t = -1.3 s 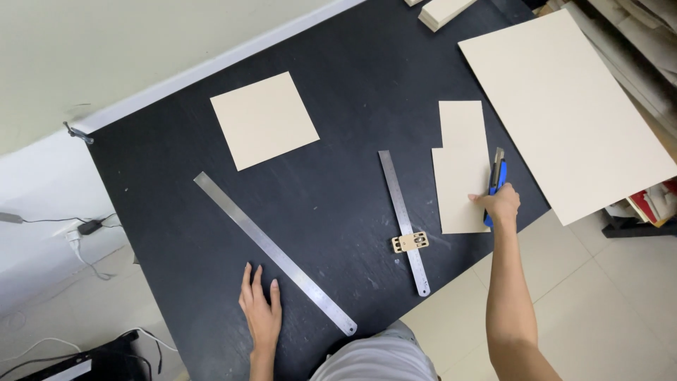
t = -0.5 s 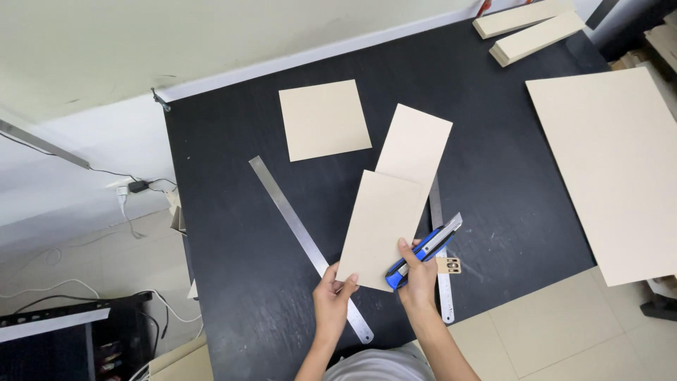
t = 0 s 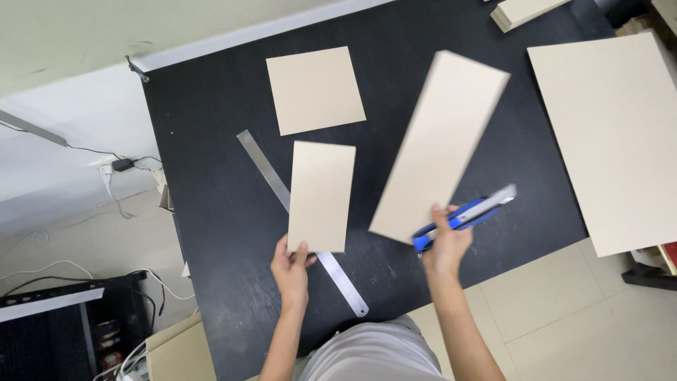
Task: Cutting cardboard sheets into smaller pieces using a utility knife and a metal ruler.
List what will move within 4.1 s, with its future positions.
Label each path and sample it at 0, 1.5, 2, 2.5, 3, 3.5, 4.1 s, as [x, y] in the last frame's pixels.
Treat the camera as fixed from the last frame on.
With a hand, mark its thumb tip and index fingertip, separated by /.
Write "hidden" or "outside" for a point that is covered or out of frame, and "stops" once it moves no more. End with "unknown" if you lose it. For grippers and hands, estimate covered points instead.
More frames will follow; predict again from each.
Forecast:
blue utility knife: [465, 217] [371, 263] [368, 183] [319, 228] [314, 244] [325, 245] [331, 242]
short metal ruler with wooden stop: hidden [348, 233] [245, 288] [201, 295] [194, 291] [198, 292] [201, 303]
small cardboard rectangle: [320, 197] [454, 183] stops
long cardboard strip: [440, 148] [291, 237] [296, 238] [247, 275] [237, 276] [233, 280] [229, 293]
left hand: [303, 244]/[296, 232] [360, 248]/[348, 233] [225, 312]/[225, 301] [186, 313]/[172, 297] [176, 296]/[177, 286] [180, 296]/[179, 284] [172, 299]/[179, 293]
right hand: [437, 206]/[450, 210] [339, 283]/[356, 268] [355, 203]/[358, 192] [316, 250]/[321, 240] [316, 265]/[320, 253] [310, 261]/[314, 248] [314, 265]/[319, 248]

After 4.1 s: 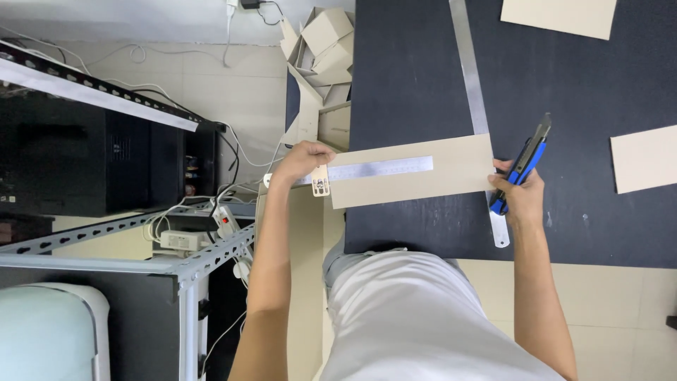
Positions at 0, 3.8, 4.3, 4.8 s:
blue utility knife: [524, 164] hidden hidden outside
long metal ruler: [478, 116] [478, 116] [503, 141] [652, 188]
short metal ruler with wooden stop: [349, 171] [436, 172] [436, 189] [436, 189]
long cardboard strip: [410, 171] outside stops
left hand: [334, 156]/[337, 153] [417, 193]/[406, 182] [531, 199]/[505, 166] [629, 253]/[633, 199]

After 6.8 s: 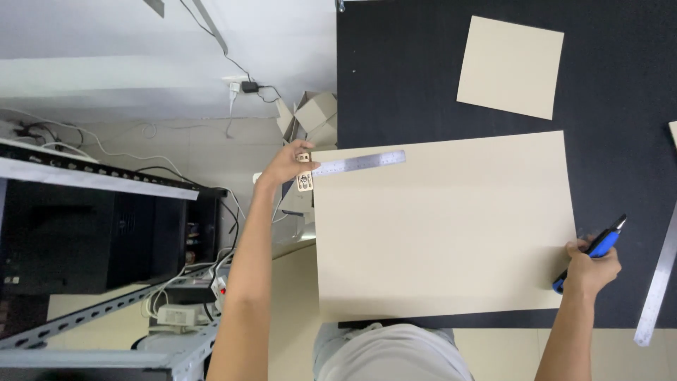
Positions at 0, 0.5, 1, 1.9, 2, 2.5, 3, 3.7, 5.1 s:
blue utility knife: [594, 250] [588, 250] [447, 211] [419, 179] [419, 178] [459, 227] [476, 237] [435, 321] [669, 332]
long metal ruler: [664, 265] [664, 265] [664, 265] [664, 265] [664, 265] [664, 265] [664, 265] [664, 265] [671, 253]
short metal ruler with wooden stop: [330, 167] [332, 169] [332, 170] [330, 172] [329, 172] [333, 170] [341, 289] [340, 308] [345, 315]
left hand: [319, 166]/[314, 151] [327, 166]/[323, 159] [324, 163]/[320, 157] [324, 164]/[320, 158] [324, 164]/[319, 158] [326, 167]/[321, 157] [339, 286]/[323, 255] [336, 303]/[324, 281] [339, 307]/[329, 287]
right hand: [573, 249]/[586, 240] [566, 246]/[579, 241] [438, 205]/[450, 190] [417, 193]/[413, 167] [418, 194]/[412, 166] [447, 221]/[469, 196] [465, 231]/[501, 215] [437, 336]/[439, 308] [638, 312]/[653, 326]

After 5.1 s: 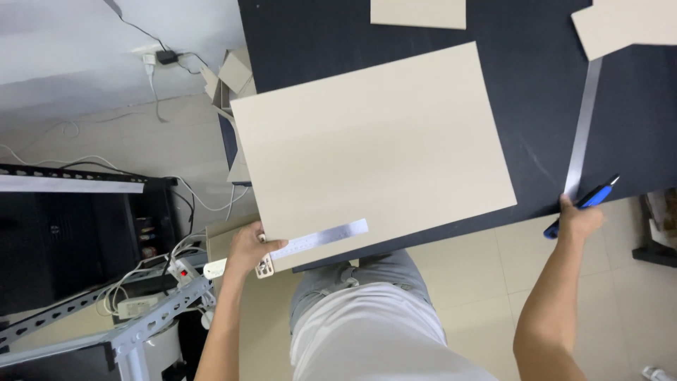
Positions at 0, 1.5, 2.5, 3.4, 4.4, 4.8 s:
blue utility knife: [587, 203] [478, 198] [424, 193] [416, 205] stops
long metal ruler: [583, 132] [434, 99] [360, 121] [364, 129] [370, 116] [371, 117]
short metal ruler with wooden stop: [288, 248] [568, 123] stops
large cardboard sheet: [372, 159] [373, 152] [399, 117] stops
left hand: [285, 245]/[275, 230] [265, 188]/[256, 186] [370, 172]/[361, 121] [376, 177]/[359, 119] [389, 171]/[370, 112] [388, 171]/[372, 111]
right hand: [562, 193]/[575, 202] [459, 213]/[467, 196] [423, 209]/[429, 190] [423, 226]/[421, 199] [432, 231]/[419, 198] [432, 232]/[419, 199]

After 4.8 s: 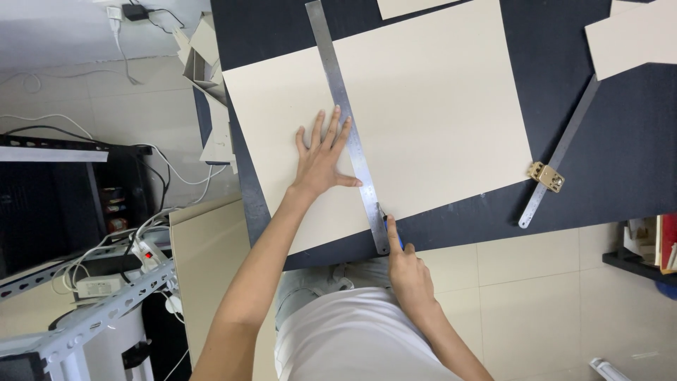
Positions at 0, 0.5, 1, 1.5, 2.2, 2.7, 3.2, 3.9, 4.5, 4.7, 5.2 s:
blue utility knife: [388, 224] [389, 225] [390, 225] [389, 224] [389, 225] [381, 121] [339, 62] [397, 249] [385, 172] [390, 233] [391, 240]
right hand: [399, 259]/[390, 221] [398, 259]/[390, 221] [405, 261]/[392, 218] [405, 261]/[392, 218] [404, 261]/[392, 217] [375, 150]/[383, 123] [344, 85]/[343, 54] [407, 267]/[399, 236] [386, 192]/[387, 160] [396, 262]/[393, 233] [403, 282]/[398, 243]

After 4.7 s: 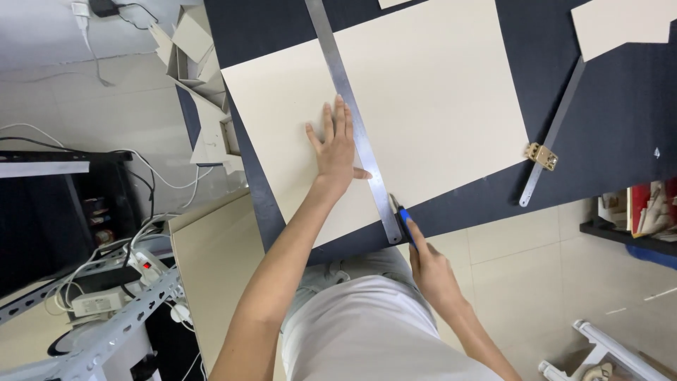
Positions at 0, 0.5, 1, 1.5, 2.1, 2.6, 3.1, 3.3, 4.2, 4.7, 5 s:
blue utility knife: [404, 220] [404, 228] [406, 226] [349, 53] [400, 206] [350, 50] [340, 46] [353, 86] [340, 50] [414, 240] [542, 77]
right hand: [412, 248]/[407, 221] [420, 266]/[412, 230] [421, 260]/[412, 225] [360, 83]/[353, 52] [411, 236]/[396, 200] [360, 75]/[359, 44] [354, 70]/[345, 39] [368, 111]/[352, 80] [351, 75]/[345, 45] [431, 256]/[415, 227] [513, 111]/[529, 123]

